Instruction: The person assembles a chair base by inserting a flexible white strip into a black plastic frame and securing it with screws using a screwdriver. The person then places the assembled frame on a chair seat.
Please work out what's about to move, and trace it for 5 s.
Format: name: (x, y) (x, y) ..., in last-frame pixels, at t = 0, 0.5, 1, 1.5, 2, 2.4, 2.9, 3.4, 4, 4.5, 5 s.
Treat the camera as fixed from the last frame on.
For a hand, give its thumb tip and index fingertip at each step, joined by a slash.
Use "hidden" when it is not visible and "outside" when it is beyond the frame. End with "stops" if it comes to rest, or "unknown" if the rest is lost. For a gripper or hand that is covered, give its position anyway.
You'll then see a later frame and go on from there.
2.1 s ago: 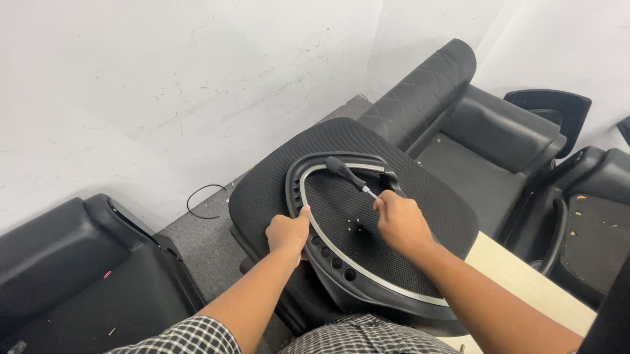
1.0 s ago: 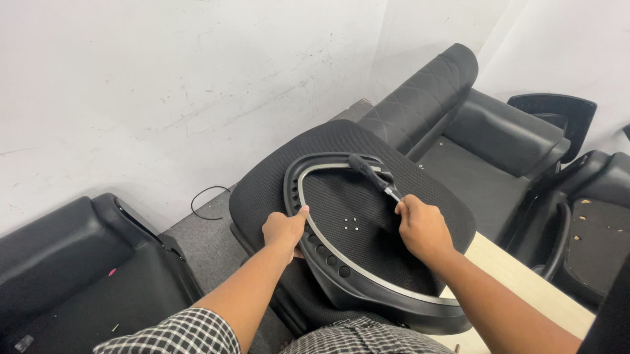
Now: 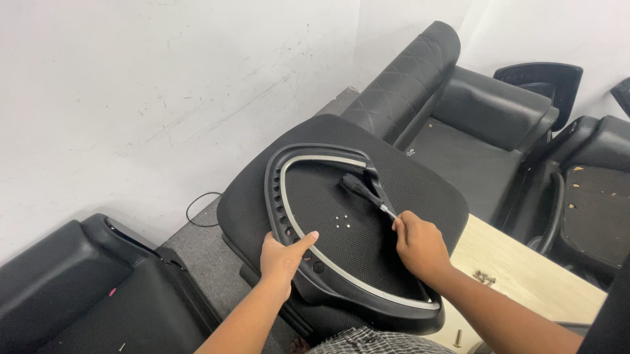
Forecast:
black plastic armrest frame with white strip: (299, 248) (283, 185) (279, 190) (277, 191) (280, 199) (277, 202) (276, 205) (274, 203) (284, 178) (274, 186) (272, 191)
black-handled screwdriver: (372, 198) (347, 222) (347, 216) (345, 208) (362, 183) (373, 183) (377, 177) (380, 184) (392, 184) (386, 184) (391, 180)
left hand: (315, 235)/(291, 233) (298, 205)/(282, 201) (306, 213)/(261, 184) (297, 228)/(257, 183) (288, 242)/(262, 191) (285, 241)/(258, 189) (284, 243)/(256, 189) (281, 240)/(256, 189) (282, 210)/(271, 161) (301, 225)/(265, 189) (304, 235)/(264, 201)
right hand: (398, 219)/(398, 229) (372, 240)/(377, 245) (370, 236)/(375, 244) (371, 228)/(373, 237) (389, 205)/(388, 214) (401, 204)/(400, 212) (405, 205)/(407, 209) (408, 210)/(407, 220) (419, 210)/(416, 220) (412, 209)/(411, 215) (417, 212)/(411, 218)

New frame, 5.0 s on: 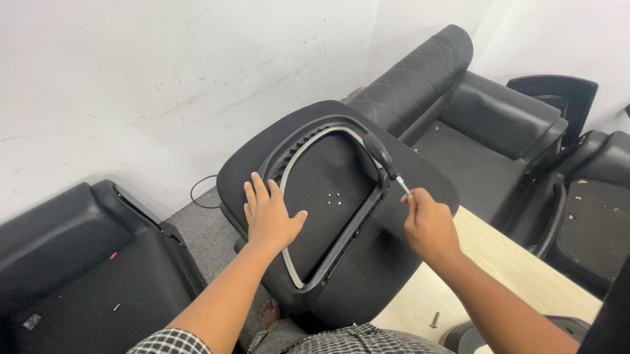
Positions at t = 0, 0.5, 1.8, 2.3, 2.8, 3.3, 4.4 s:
black plastic armrest frame with white strip: (277, 171) (274, 176) (276, 178) (273, 182) (276, 170) (279, 189) (279, 178)
black-handled screwdriver: (390, 167) (400, 160) (385, 168) (378, 168) (338, 168) (321, 164) (320, 195)
left hand: (304, 214)/(268, 180) (327, 201)/(303, 173) (378, 176)/(378, 183) (362, 185)/(358, 186) (300, 209)/(286, 174) (298, 218)/(279, 198) (295, 239)/(272, 238)
right hand: (412, 198)/(406, 205) (419, 191)/(414, 198) (410, 187)/(410, 195) (404, 193)/(400, 200) (365, 188)/(363, 197) (348, 182)/(349, 188) (359, 211)/(361, 218)

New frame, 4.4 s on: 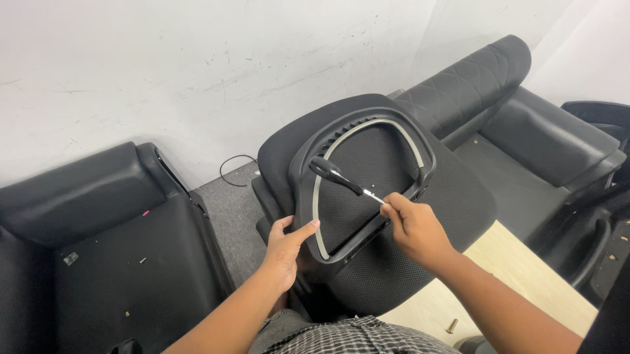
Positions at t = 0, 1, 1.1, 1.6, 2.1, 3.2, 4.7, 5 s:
black plastic armrest frame with white strip: (309, 162) (311, 168) (311, 168) (312, 157) (312, 156) (312, 154) (319, 154) (322, 159)
black-handled screwdriver: (348, 184) (345, 222) (348, 222) (347, 208) (353, 216) (348, 206) (350, 167) (351, 163)
left hand: (317, 223)/(292, 220) (323, 249)/(307, 232) (325, 255)/(306, 236) (316, 232)/(309, 214) (312, 236)/(301, 216) (303, 223)/(307, 217) (317, 200)/(300, 208) (321, 199)/(303, 208)
right hand: (385, 206)/(385, 213) (390, 225)/(385, 241) (392, 224)/(388, 239) (390, 215)/(388, 230) (398, 217)/(394, 234) (392, 214)/(393, 231) (384, 182)/(380, 199) (381, 180)/(376, 194)

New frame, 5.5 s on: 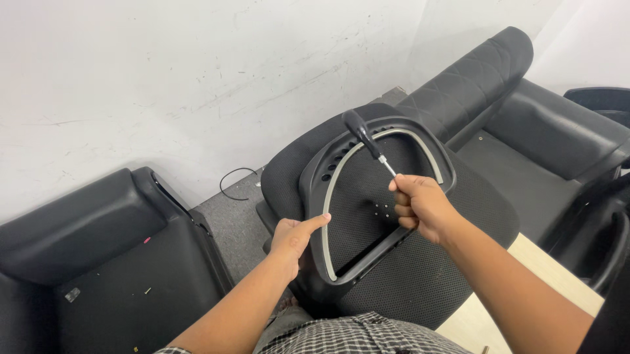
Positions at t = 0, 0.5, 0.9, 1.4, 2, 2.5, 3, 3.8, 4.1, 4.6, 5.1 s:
black plastic armrest frame with white strip: (326, 174) (325, 175) (326, 175) (326, 174) (323, 170) (358, 120) (433, 172) (419, 213) (410, 212) (411, 219) (444, 207)
black-handled screwdriver: (372, 147) (376, 143) (386, 149) (402, 130) (413, 156) (426, 154) (412, 172) (452, 218) (461, 215) (432, 180) (309, 197)
left hand: (328, 216)/(308, 227) (327, 216)/(306, 227) (327, 217)/(306, 228) (327, 217)/(302, 225) (331, 227)/(305, 229) (347, 197)/(320, 178) (342, 214)/(335, 193) (355, 249)/(332, 235) (360, 253)/(325, 241) (373, 233)/(350, 221) (324, 169)/(313, 189)
right hand: (398, 177)/(395, 190) (403, 167)/(398, 180) (408, 172)/(404, 182) (420, 163)/(416, 170) (433, 185)/(420, 193) (448, 191)/(437, 202) (442, 214)/(431, 224) (468, 247)/(455, 249) (468, 249)/(454, 252) (443, 224)/(431, 233) (376, 210)/(372, 226)

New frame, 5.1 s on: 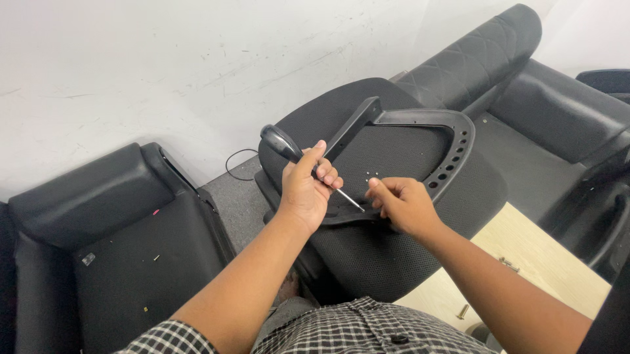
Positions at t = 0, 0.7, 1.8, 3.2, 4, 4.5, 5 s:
black plastic armrest frame with white strip: (439, 180) (446, 189) stops
black-handled screwdriver: (306, 165) (322, 181) (330, 184) (327, 188) (329, 190) stops
left hand: (321, 139)/(311, 158) (337, 208)/(319, 202) (339, 214)/(320, 203) (339, 216)/(318, 211) (339, 217)/(320, 214) stops
right hand: (373, 183)/(370, 199) (381, 192)/(391, 191) (386, 197)/(390, 192) (384, 193)/(394, 194) (386, 202)/(392, 187) (384, 191)/(393, 184) (385, 191)/(392, 195)

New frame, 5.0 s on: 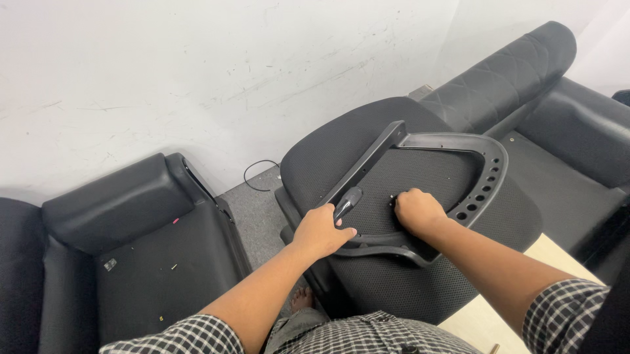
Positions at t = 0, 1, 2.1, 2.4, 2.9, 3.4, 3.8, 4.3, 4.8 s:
black plastic armrest frame with white strip: (468, 210) (468, 211) (471, 203) (476, 196) stops
black-handled screwdriver: (345, 205) (344, 202) (354, 201) (364, 183) (353, 188) (376, 186) (402, 189) (421, 183) (422, 181)
small screw: hidden hidden (398, 199) (386, 196) (387, 201) (373, 201) (362, 202) (349, 203) (347, 203)
left hand: (354, 233)/(336, 228) (354, 230)/(336, 225) (363, 227)/(347, 193) (386, 197)/(384, 220) (383, 199)/(383, 198) (389, 200)/(388, 210) (365, 192)/(366, 204) (344, 201)/(347, 207) (342, 204)/(347, 206)
right hand: (400, 205)/(407, 208) (394, 204)/(409, 203) (399, 203)/(396, 199) (388, 197)/(386, 190) (389, 203)/(390, 180) (401, 184)/(391, 180) (422, 158)/(414, 168) (462, 159)/(447, 168) (461, 159)/(446, 164)

